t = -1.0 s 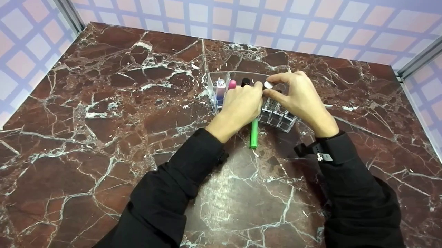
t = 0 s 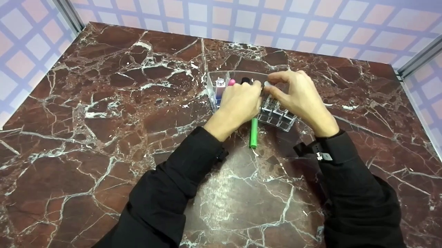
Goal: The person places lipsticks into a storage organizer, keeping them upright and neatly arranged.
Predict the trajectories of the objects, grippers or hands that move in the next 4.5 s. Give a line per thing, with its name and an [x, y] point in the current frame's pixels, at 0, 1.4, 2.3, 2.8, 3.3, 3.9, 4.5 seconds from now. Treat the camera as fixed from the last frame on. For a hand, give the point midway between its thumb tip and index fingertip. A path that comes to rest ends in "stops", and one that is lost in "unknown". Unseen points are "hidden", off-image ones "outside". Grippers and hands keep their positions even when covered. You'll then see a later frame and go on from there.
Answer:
green lipstick tube: [254, 133] [254, 133] [257, 130] [257, 135] [257, 134] [260, 116] [263, 103]
left hand: [255, 92] [252, 135] [253, 137] [244, 140] [243, 139] [246, 124] [251, 113]
right hand: [264, 81] [257, 120] [257, 124] [258, 127] [261, 127] [266, 108] [271, 95]

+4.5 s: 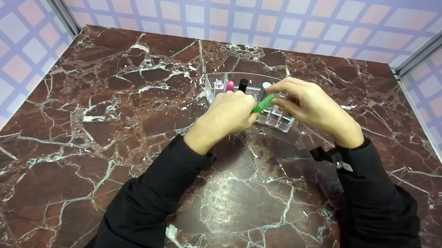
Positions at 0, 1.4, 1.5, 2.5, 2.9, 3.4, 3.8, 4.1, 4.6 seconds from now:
green lipstick tube: [262, 105] [274, 77] [272, 77] [264, 76] [259, 81] [256, 88] [256, 89] [256, 90] [255, 93]
left hand: [250, 114] [265, 94] [265, 95] [255, 88] [251, 86] [249, 86] [249, 86] [250, 88] [247, 94]
right hand: [269, 96] [271, 58] [271, 59] [264, 61] [259, 68] [255, 79] [255, 79] [255, 81] [252, 84]

